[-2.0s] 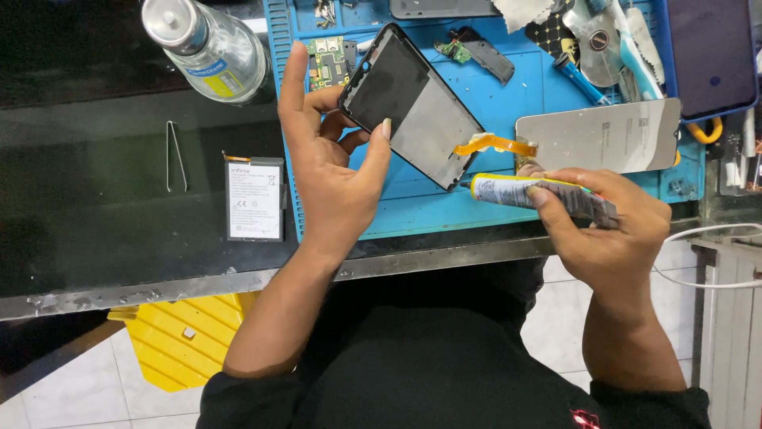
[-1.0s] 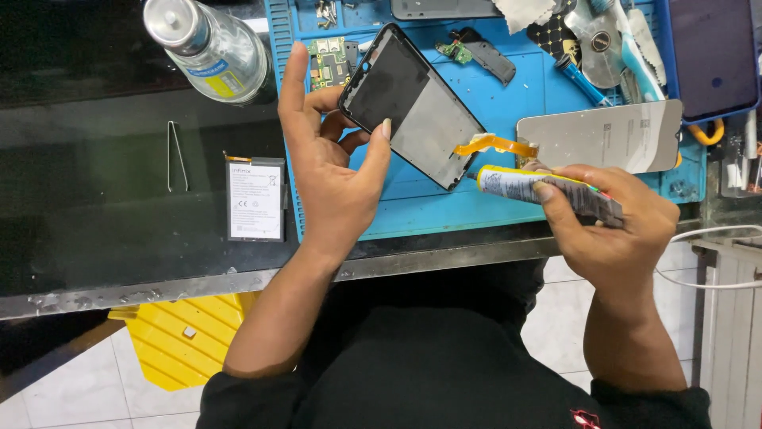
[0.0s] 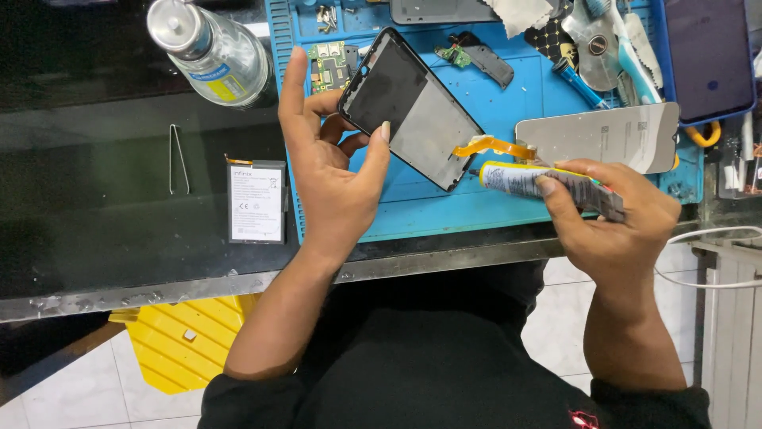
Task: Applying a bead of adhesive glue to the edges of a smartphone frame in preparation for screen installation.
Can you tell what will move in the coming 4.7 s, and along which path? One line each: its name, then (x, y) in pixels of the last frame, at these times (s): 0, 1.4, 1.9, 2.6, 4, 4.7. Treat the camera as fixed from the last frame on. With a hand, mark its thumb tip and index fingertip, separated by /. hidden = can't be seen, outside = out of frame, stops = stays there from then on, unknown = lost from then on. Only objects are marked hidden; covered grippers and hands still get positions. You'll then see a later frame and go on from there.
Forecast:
right hand: (544, 175)/(562, 168) (543, 176)/(564, 169) (549, 169)/(574, 156) (544, 178)/(565, 173) (547, 175)/(568, 167) (547, 176)/(572, 168)

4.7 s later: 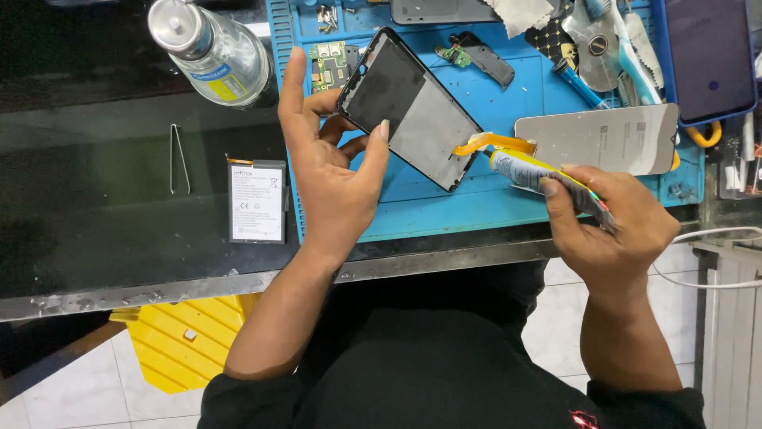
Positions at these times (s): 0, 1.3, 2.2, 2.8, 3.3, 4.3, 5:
black smartphone frame with silver plate: (411, 110) (426, 146) (410, 146) stops
glue tube with yellow trim: (549, 182) (647, 158) (422, 136) (419, 132) (418, 133) (418, 134) (413, 138)
left hand: (380, 130)/(296, 60) (391, 168)/(365, 133) (338, 186)/(288, 141) (336, 187)/(286, 142) (336, 187)/(285, 142) (336, 186)/(283, 141) (350, 191)/(291, 136)
right hand: (547, 177)/(572, 169) (654, 153)/(695, 145) (420, 130)/(429, 116) (418, 125)/(427, 112) (416, 124)/(425, 111) (413, 129)/(424, 116) (411, 129)/(420, 118)

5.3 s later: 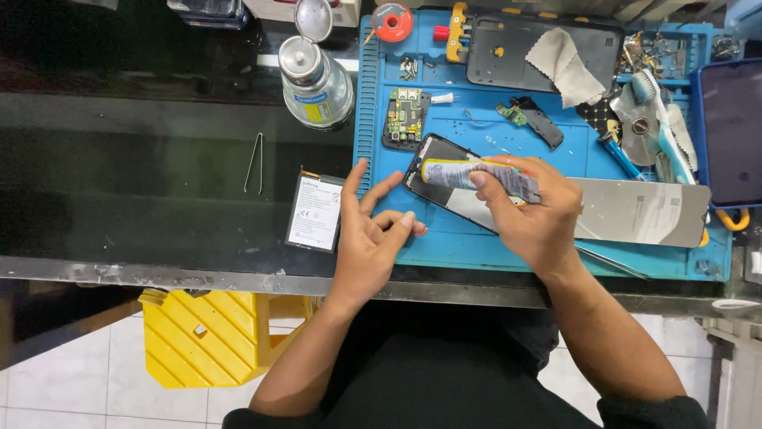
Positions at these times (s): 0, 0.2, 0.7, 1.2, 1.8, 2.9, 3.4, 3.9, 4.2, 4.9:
glue tube with yellow trim: (477, 176) (477, 178) (475, 182) (473, 186) (475, 188) (481, 189) (486, 190) (490, 191) (495, 192) (505, 196)
right hand: (477, 169)/(488, 161) (476, 171)/(487, 163) (475, 175)/(484, 165) (474, 180)/(481, 169) (476, 181)/(482, 173) (481, 182)/(486, 172) (486, 182)/(491, 172) (490, 182)/(494, 172) (494, 185)/(497, 175) (505, 189)/(510, 180)

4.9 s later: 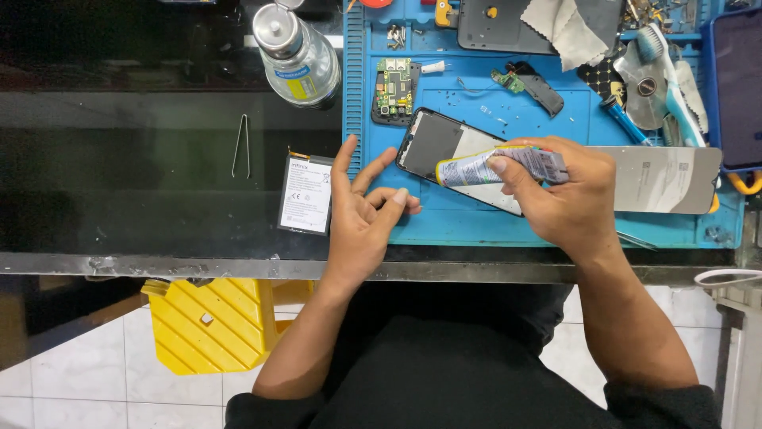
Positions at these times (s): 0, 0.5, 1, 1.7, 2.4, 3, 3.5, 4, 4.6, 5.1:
glue tube with yellow trim: (499, 167) (508, 171) (518, 175) (534, 180) (548, 183) (560, 187) (571, 190) (582, 191) (595, 191) (602, 191)
left hand: (401, 197)/(352, 138) (401, 197)/(354, 138) (403, 194)/(356, 138) (403, 193)/(358, 137) (405, 194)/(358, 136) (406, 193)/(361, 137) (406, 194)/(360, 138) (419, 198)/(380, 146) (485, 215)/(475, 187) (484, 215)/(474, 187)
right hand: (499, 159)/(504, 149) (509, 161)/(514, 154) (515, 169)/(522, 174) (529, 172)/(537, 171) (544, 177)/(551, 185) (553, 182)/(565, 185) (564, 187)/(578, 181) (573, 189)/(586, 179) (582, 192)/(591, 172) (591, 192)/(606, 176)

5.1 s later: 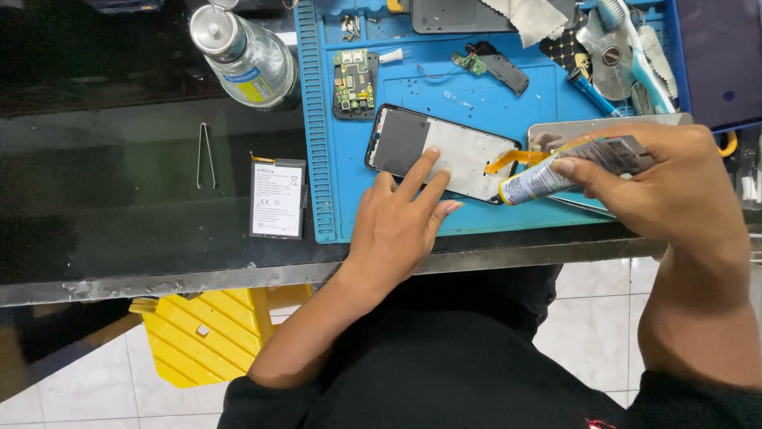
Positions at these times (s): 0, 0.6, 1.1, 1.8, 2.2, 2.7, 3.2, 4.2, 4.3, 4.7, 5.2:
glue tube with yellow trim: (571, 168) (583, 167) (535, 139) (443, 150) (442, 144) (443, 138) (442, 137) (446, 132) stops
left hand: (457, 203)/(445, 175) (456, 204)/(446, 174) (390, 197)/(350, 139) (382, 196)/(316, 140) stops
right hand: (560, 170)/(575, 152) (574, 167)/(579, 147) (529, 133)/(534, 122) (438, 150)/(449, 134) (440, 142)/(451, 127) (441, 138)/(452, 122) (441, 138)/(452, 122) (444, 134)/(457, 118) stops

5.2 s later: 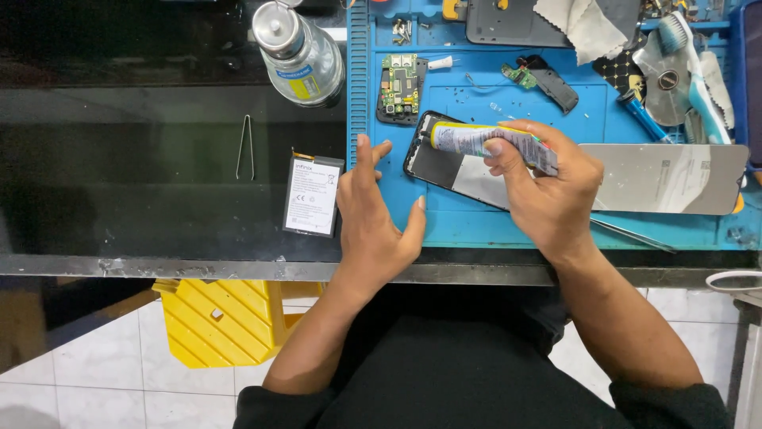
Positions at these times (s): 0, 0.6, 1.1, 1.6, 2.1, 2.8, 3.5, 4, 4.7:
glue tube with yellow trim: (492, 142) (489, 151) (487, 154) (483, 158) (480, 166) (483, 168) (493, 167) (508, 175) (517, 178)
right hand: (492, 144)/(506, 128) (488, 152)/(498, 135) (487, 153)/(497, 139) (486, 155)/(491, 141) (480, 162)/(484, 149) (483, 162)/(484, 151) (494, 162)/(495, 149) (509, 170)/(513, 158) (519, 170)/(522, 157)

